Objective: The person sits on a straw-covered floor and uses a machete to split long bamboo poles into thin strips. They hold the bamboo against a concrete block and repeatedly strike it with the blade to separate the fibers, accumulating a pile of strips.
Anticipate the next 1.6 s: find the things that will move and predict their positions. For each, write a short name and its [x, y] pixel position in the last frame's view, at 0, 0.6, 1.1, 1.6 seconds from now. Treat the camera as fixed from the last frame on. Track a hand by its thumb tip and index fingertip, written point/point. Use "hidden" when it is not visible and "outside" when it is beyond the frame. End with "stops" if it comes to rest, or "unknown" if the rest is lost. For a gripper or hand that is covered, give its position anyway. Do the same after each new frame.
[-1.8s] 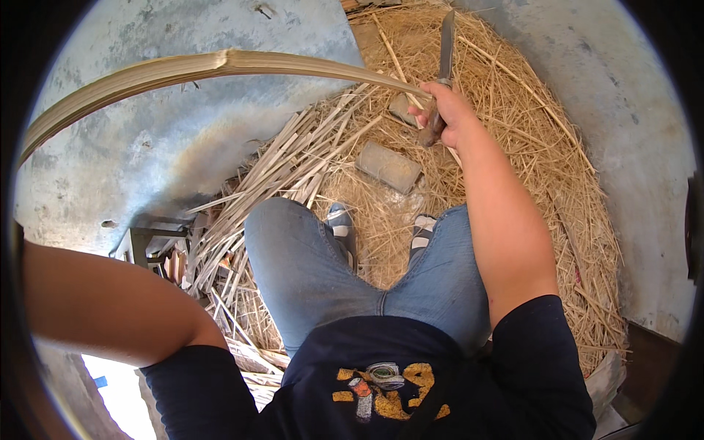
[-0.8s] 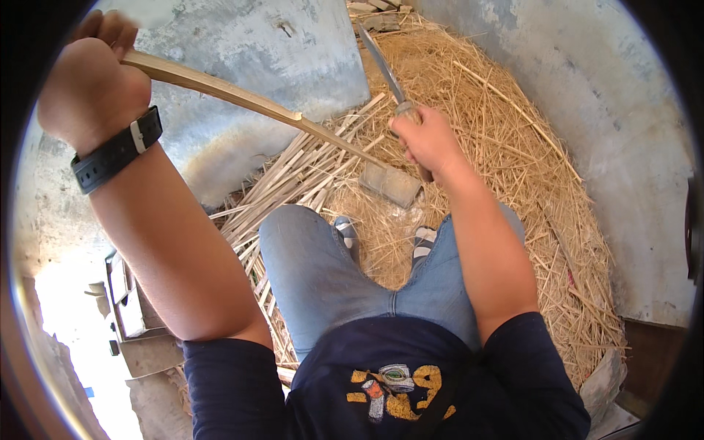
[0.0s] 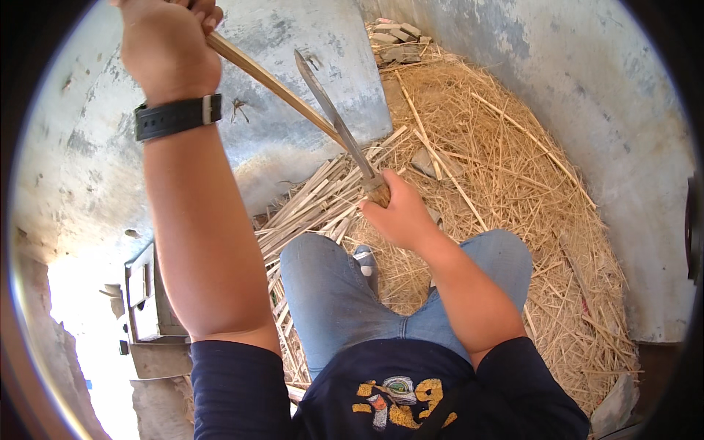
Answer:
machete with wooden handle: [345, 136] [412, 103] [353, 134] [339, 134]
long bamboo strip: [308, 112] [326, 107] [317, 105] [310, 110]
right hand: [361, 200]/[368, 189] [407, 168]/[410, 145] [373, 193]/[379, 184] [359, 197]/[372, 193]

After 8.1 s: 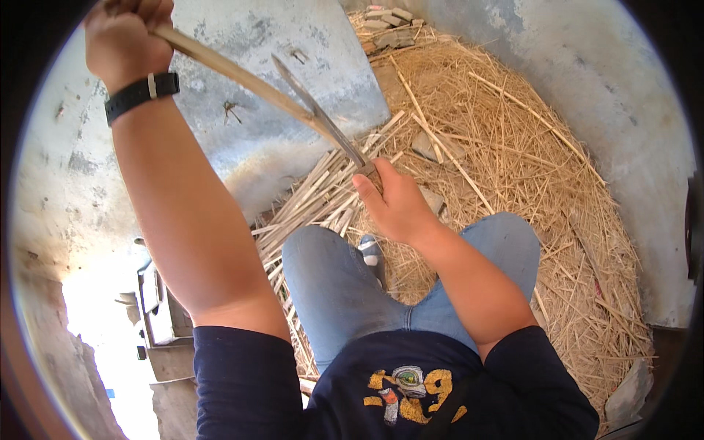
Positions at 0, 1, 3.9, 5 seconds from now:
machete with wooden handle: [330, 125] [321, 129] [322, 134] [318, 139]
long bamboo strip: [292, 107] [272, 113] [279, 108] [259, 109]

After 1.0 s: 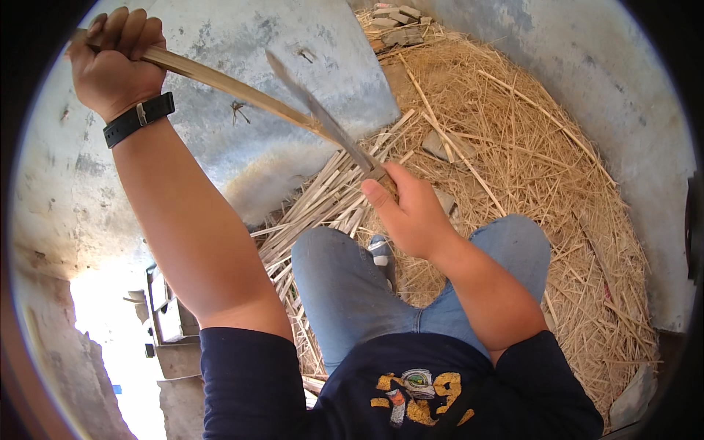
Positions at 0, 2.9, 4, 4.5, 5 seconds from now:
machete with wooden handle: [334, 129] [335, 133] [332, 139] [339, 135] [351, 127]
long bamboo strip: [284, 112] [291, 107] [270, 109] [275, 112] [260, 129]
right hand: [367, 184]/[375, 182] [366, 187]/[379, 178] [372, 189]/[380, 168] [387, 200]/[387, 167] [401, 177]/[408, 153]

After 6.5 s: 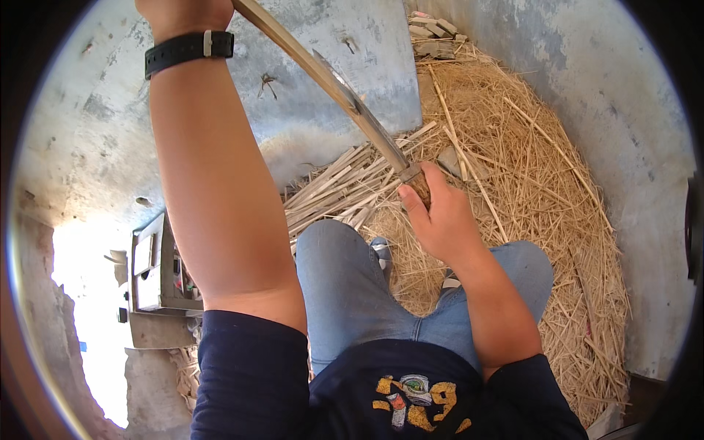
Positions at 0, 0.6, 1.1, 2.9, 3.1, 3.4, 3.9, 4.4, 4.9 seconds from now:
machete with wooden handle: [372, 123] [370, 125] [373, 111] [385, 158] [379, 156] [342, 153] [379, 164] [394, 174] [395, 163]
long bamboo strip: [336, 90] [334, 85] [332, 87] [314, 117] [300, 125] [293, 130] [288, 130] [291, 134] [276, 153]
right hand: [404, 190]/[415, 173] [400, 192]/[416, 173] [407, 194]/[424, 163] [398, 202]/[410, 186] [388, 204]/[402, 187] [367, 219]/[385, 183] [385, 207]/[399, 197] [388, 211]/[400, 203] [396, 199]/[410, 192]

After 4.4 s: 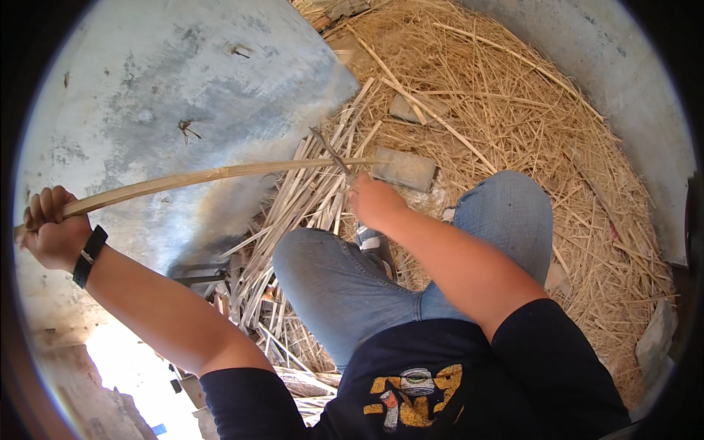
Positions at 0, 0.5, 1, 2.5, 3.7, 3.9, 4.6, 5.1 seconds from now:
machete with wooden handle: [336, 157] [331, 146] [273, 129] [446, 20] outside outside [267, 183] [277, 203]
long bamboo strip: [218, 173] [217, 194] [204, 208] [285, 152] [388, 49] [315, 46] [194, 161] [271, 168]
right hand: [345, 198]/[356, 182] [346, 183]/[361, 167] [329, 185]/[331, 143] [406, 56]/[420, 59] [472, 17]/[486, 23] [444, 41]/[461, 34] [354, 168]/[339, 153] [342, 182]/[334, 171]

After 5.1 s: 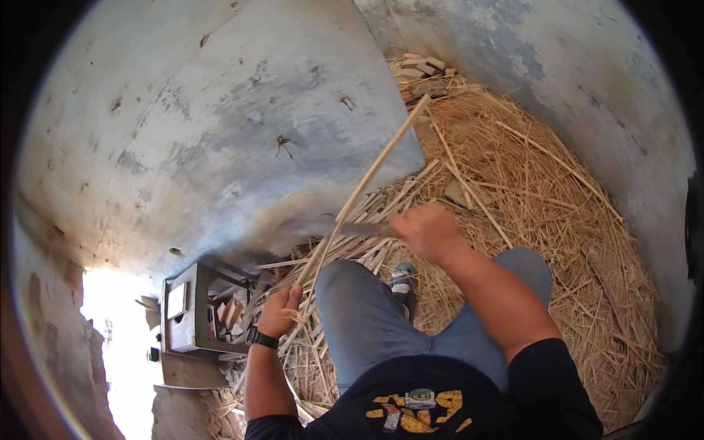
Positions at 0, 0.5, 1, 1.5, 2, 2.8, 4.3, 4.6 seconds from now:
machete with wooden handle: [352, 229] [353, 220] [393, 168] [394, 162] [355, 195] [390, 140] [362, 204] [445, 121]
long bamboo strip: [350, 203] [350, 220] [341, 222] [343, 212] [339, 189] [333, 175] [375, 217] [361, 225]
left hand: [297, 289]/[294, 298] [292, 307]/[291, 317] [276, 316]/[276, 328] [270, 315]/[266, 325] [252, 322]/[250, 331] [260, 320]/[256, 329] [291, 342]/[289, 364] [280, 352]/[279, 373]
right hand: [404, 229]/[402, 219] [402, 229]/[404, 226] [437, 202]/[438, 192] [434, 199]/[435, 193] [428, 201]/[431, 191] [441, 192]/[447, 183] [430, 204]/[430, 193] [461, 173]/[467, 164]

